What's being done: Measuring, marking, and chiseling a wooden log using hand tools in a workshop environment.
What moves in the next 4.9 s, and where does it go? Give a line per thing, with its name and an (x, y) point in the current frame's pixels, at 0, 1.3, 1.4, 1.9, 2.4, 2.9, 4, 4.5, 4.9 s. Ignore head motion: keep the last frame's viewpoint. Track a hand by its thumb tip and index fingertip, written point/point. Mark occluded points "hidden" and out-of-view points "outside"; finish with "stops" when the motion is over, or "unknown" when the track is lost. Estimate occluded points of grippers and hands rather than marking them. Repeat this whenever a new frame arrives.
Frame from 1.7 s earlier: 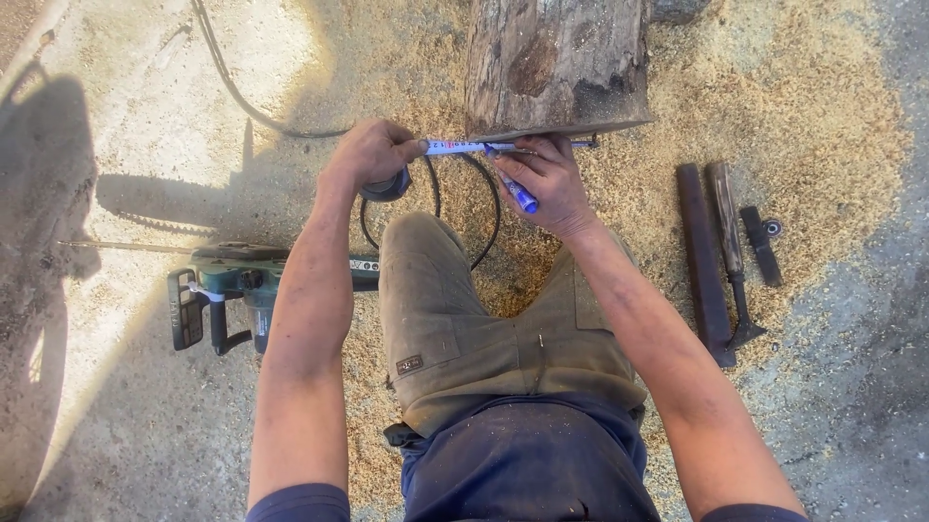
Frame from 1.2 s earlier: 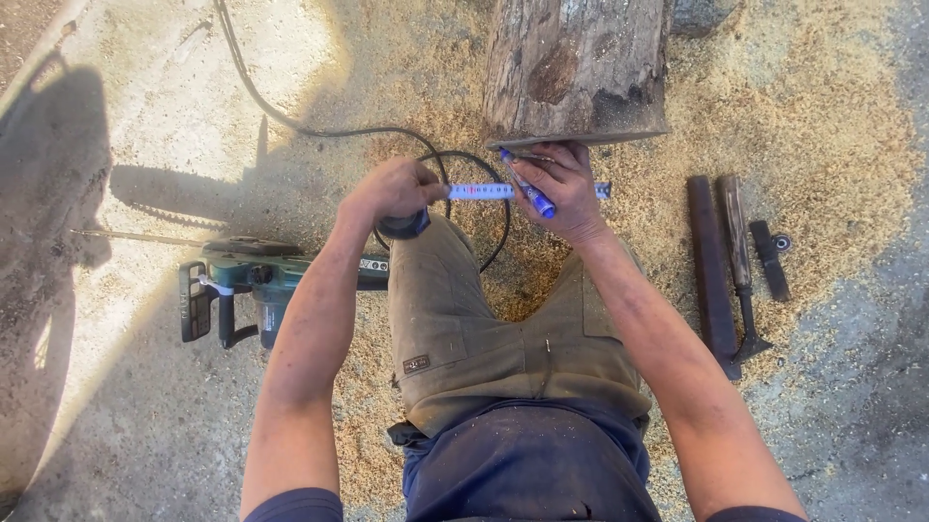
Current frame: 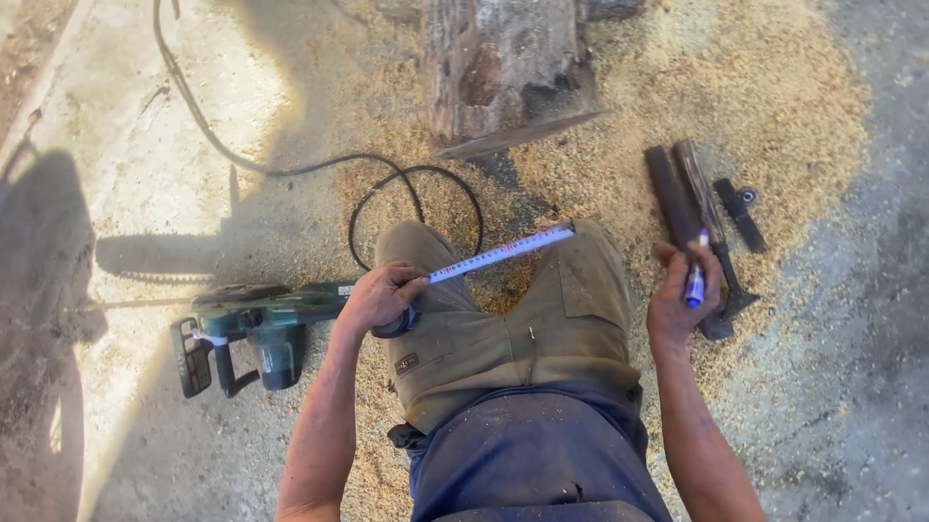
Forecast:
blue and black tape measure: (395, 319) (492, 255) (497, 264) stops
blue marker pen: (697, 273) (745, 406) (751, 423) (701, 365) (676, 373) (655, 363) (638, 373) (515, 257) (507, 227)
blue marker cap: hidden hidden (639, 451) (572, 309) (584, 346) (571, 319) (585, 342) hidden hidden
flat black bar wound with string: (739, 215) (739, 215) (739, 215) (739, 215) (739, 215) (739, 215) (739, 215) (719, 225) (749, 228)
small round metal plumb weight: (748, 196) (748, 196) (748, 196) (748, 196) (748, 196) (748, 196) (748, 196) (748, 196) (676, 195)
left hand: (425, 281)/(419, 290) (552, 249)/(537, 236) (580, 276)/(585, 268) (577, 320)/(580, 299) (591, 363)/(597, 338) (566, 320)/(557, 307) (584, 320)/(581, 342) (513, 266)/(495, 256) (715, 266)/(698, 239)

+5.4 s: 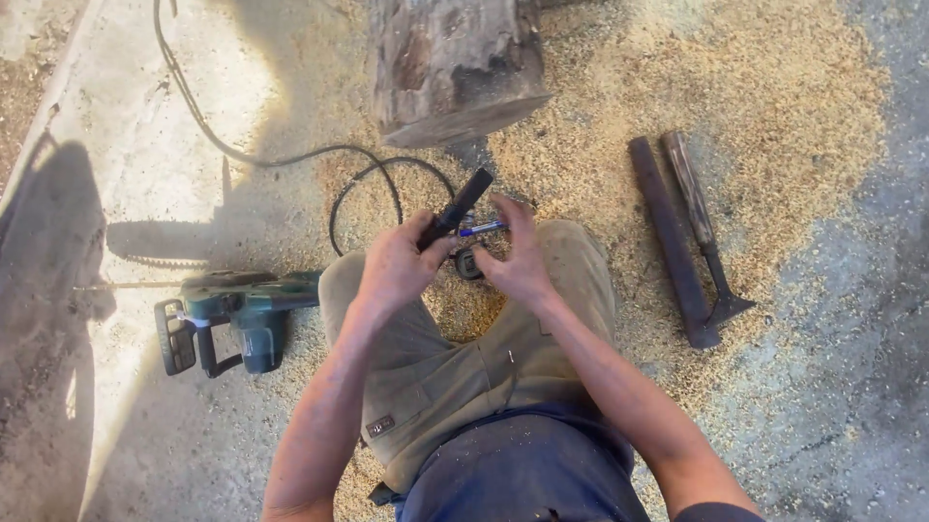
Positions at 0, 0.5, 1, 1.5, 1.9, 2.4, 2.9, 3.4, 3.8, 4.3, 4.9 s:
flat black bar wound with string: (456, 209) (367, 180) (322, 169) (390, 177) (380, 217) (388, 225) (323, 162) (356, 96) (370, 86) stops
small round metal plumb weight: (548, 187) (409, 183) (331, 172) (397, 166) (451, 161) (499, 136) (435, 186) hidden hidden hidden hidden
left hand: (453, 240)/(445, 233) (352, 215)/(337, 198) (314, 202)/(299, 192) (360, 209)/(355, 191) (347, 225)/(350, 215) (352, 242)/(359, 232) (313, 185)/(314, 179) (351, 131)/(339, 131) (358, 114)/(348, 109) stops
right hand: (478, 245)/(488, 201) (409, 194)/(391, 179) (426, 165)/(414, 157) (396, 212)/(393, 155) (429, 176)/(431, 162) (483, 155)/(482, 142) (426, 199)/(423, 188) (402, 166)/(405, 163) (405, 156)/(411, 162) (405, 152)/(410, 156) (407, 177)/(444, 142)

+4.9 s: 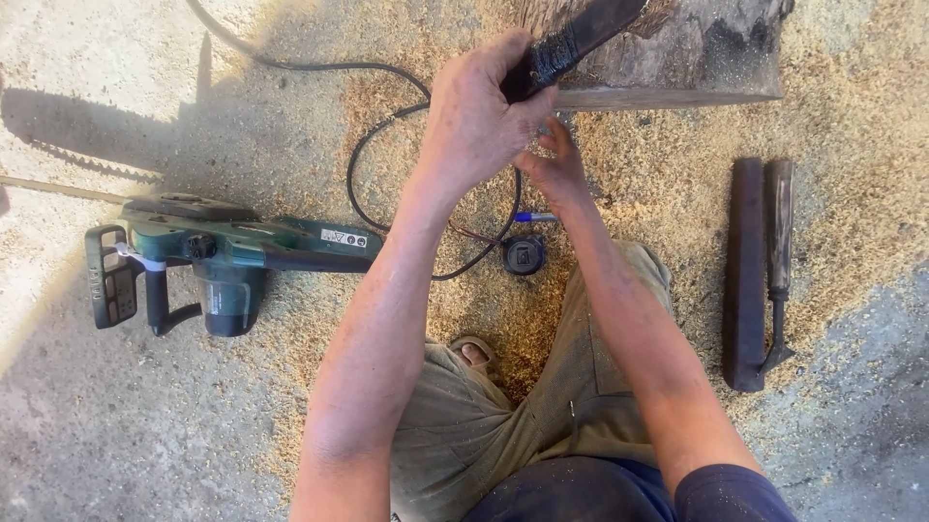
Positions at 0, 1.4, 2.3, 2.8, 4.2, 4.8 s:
flat black bar wound with string: (566, 46) (564, 47) (579, 50) (594, 50) (602, 52) (608, 51)
left hand: (546, 87)/(547, 72) (544, 82)/(540, 59) (550, 88)/(549, 60) (554, 88)/(549, 71) (555, 90)/(552, 72) (564, 93)/(561, 63)
right hand: (504, 152)/(545, 113) (522, 131)/(521, 134) (537, 193)/(531, 182) (542, 220)/(533, 210) (538, 237)/(530, 226) (534, 239)/(528, 229)

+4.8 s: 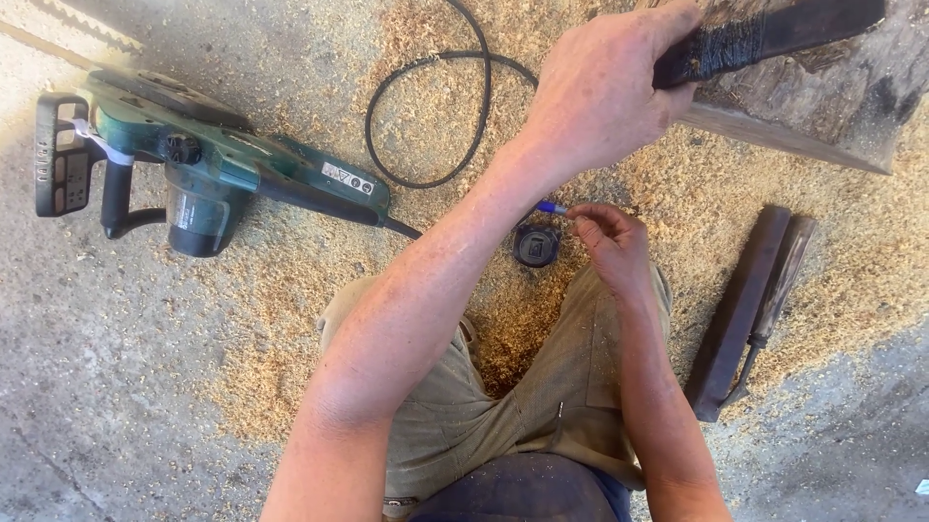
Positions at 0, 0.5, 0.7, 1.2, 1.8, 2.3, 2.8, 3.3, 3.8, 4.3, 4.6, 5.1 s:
flat black bar wound with string: (761, 36) (761, 42) (758, 44) (749, 57) (805, 140) (847, 178) (855, 170) (855, 189) (854, 160) (849, 157) (862, 163) (863, 167)
small round metal plumb weight: hidden hidden hidden hidden hidden (807, 227) (807, 225) (788, 259) (817, 208) (789, 239) (818, 221) (804, 237)
left hand: (686, 75)/(699, 38) (688, 82)/(706, 32) (687, 81)/(700, 42) (682, 92)/(703, 37) (755, 161)/(764, 163) (842, 188)/(863, 168) (879, 188)/(896, 159) (818, 194)/(830, 193) (847, 180)/(918, 132) (841, 172)/(904, 129) (865, 183)/(923, 135) (872, 203)/(847, 161)
right hand: (578, 226)/(574, 215) (578, 216)/(577, 199) (577, 219)/(575, 203) (577, 205)/(578, 189) (604, 247)/(599, 237) (626, 331)/(617, 318) (622, 322)/(617, 310) (614, 320)/(611, 306) stops

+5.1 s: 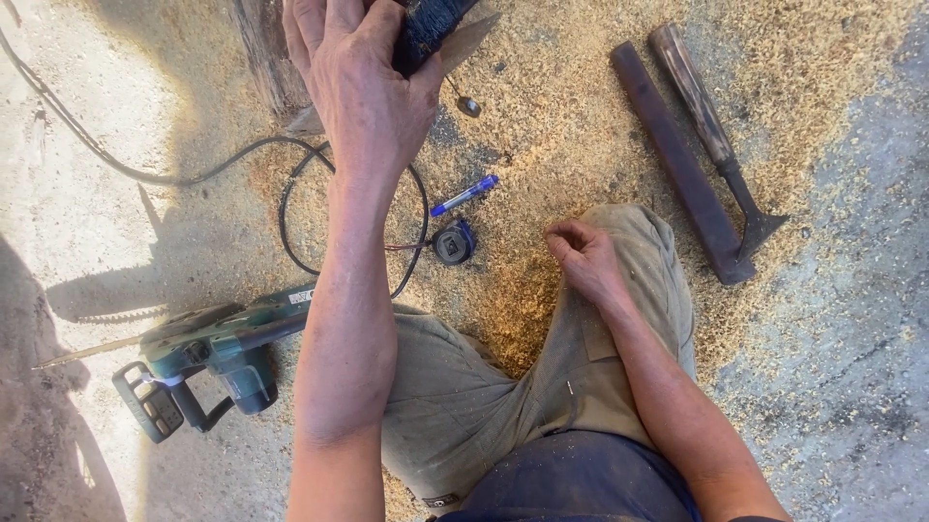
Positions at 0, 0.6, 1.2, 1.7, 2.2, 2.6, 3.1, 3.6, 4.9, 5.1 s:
flat black bar wound with string: (430, 29) (425, 27) (425, 26) (426, 29) (438, 6) outside outside outside stops
small round metal plumb weight: (469, 106) (452, 73) (464, 98) (468, 104) (448, 75) (457, 121) hidden hidden hidden hidden
left hand: (480, 34)/(415, 39) (453, 37)/outside (464, 32)/(413, 13) (448, 40)/(411, 17) (436, 36)/(411, 24) (448, 35)/(413, 20) (435, 34)/(415, 21) (422, 42)/(418, 20) (426, 35)/(426, 21) (431, 38)/(430, 20)
right hand: (551, 244)/(547, 230) (548, 243)/(542, 233) (547, 243)/(542, 234) (548, 244)/(541, 233) (489, 149)/(478, 143) (454, 98)/(445, 94) (459, 102)/(449, 98) (455, 92)/(448, 85) (447, 76)/(447, 66) (448, 77)/(448, 69)

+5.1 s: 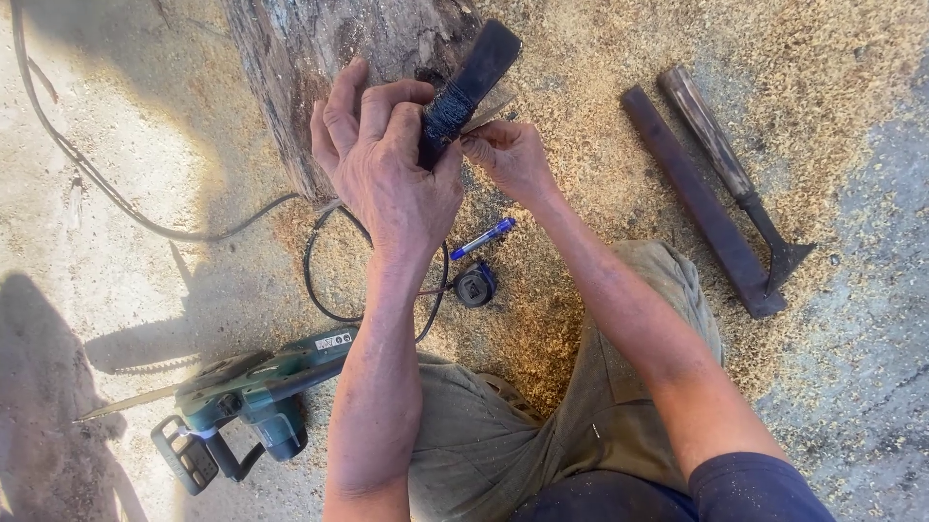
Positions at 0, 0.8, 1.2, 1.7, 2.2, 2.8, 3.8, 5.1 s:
blue and black tape measure: (475, 286) (475, 286) (475, 286) (475, 286) (475, 286) (475, 286) (475, 286) (426, 278)
flat black bar wound with string: (467, 91) (470, 93) (471, 95) (476, 92) (478, 95) (476, 97) (612, 207) (518, 305)
small round metal plumb weight: hidden (488, 166) (483, 138) (508, 164) (475, 137) hidden hidden hidden
left hand: (443, 133)/(441, 121) (449, 122)/(441, 129) (462, 121)/(443, 137) (456, 128)/(446, 133) (456, 131)/(448, 133) (454, 135)/(444, 134) (573, 229)/(570, 211) (470, 283)/(435, 218)
right hand: (460, 150)/(460, 141) (500, 192)/(511, 202) (531, 209)/(533, 211) (526, 177)/(538, 154) (467, 150)/(495, 87) (449, 146)/(495, 37) (621, 227)/(614, 208) (469, 229)/(465, 205)

